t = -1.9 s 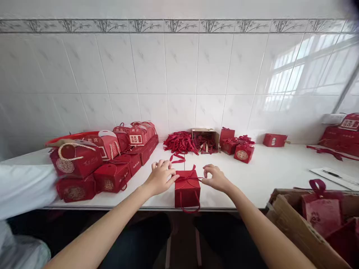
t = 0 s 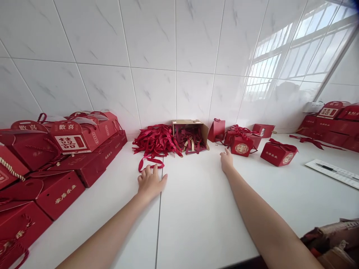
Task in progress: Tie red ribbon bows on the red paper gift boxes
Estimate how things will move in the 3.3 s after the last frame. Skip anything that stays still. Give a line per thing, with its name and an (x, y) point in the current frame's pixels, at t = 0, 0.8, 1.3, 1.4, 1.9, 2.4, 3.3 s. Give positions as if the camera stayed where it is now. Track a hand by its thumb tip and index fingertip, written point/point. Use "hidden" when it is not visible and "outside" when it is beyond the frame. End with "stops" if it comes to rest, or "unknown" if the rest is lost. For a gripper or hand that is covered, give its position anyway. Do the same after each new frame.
loose red ribbon strip: (151, 162) (151, 166) (156, 166) (158, 167) (173, 173) (177, 168) (169, 169)
left hand: (165, 174)/(156, 166) (164, 177)/(161, 165) (167, 178)/(172, 177) (167, 179)/(172, 179) (169, 183)/(170, 184) (162, 175)/(161, 172) (143, 171)/(143, 162)
right hand: (215, 153)/(217, 149) (204, 166)/(205, 164) (172, 174)/(165, 173) (173, 175)/(166, 175) (176, 177)/(178, 170) (190, 168)/(195, 163) (188, 166)/(188, 165)

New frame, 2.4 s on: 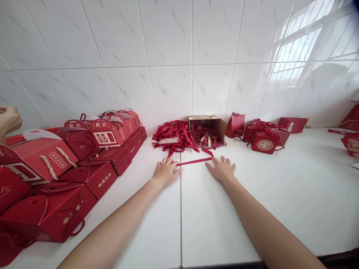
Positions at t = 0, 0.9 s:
loose red ribbon strip: (194, 161) (186, 162)
left hand: (181, 167)/(179, 165) (163, 163)/(163, 154)
right hand: (207, 162)/(212, 158) (205, 159)/(205, 159)

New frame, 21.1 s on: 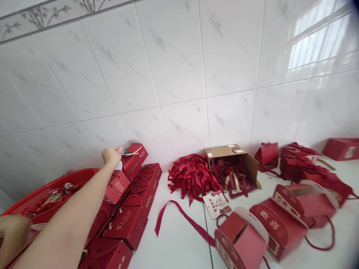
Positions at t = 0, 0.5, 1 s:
large red gift box with gold rope handle: (132, 160) (182, 150) outside
left hand: (125, 149)/(121, 151) (169, 127)/(167, 139) outside

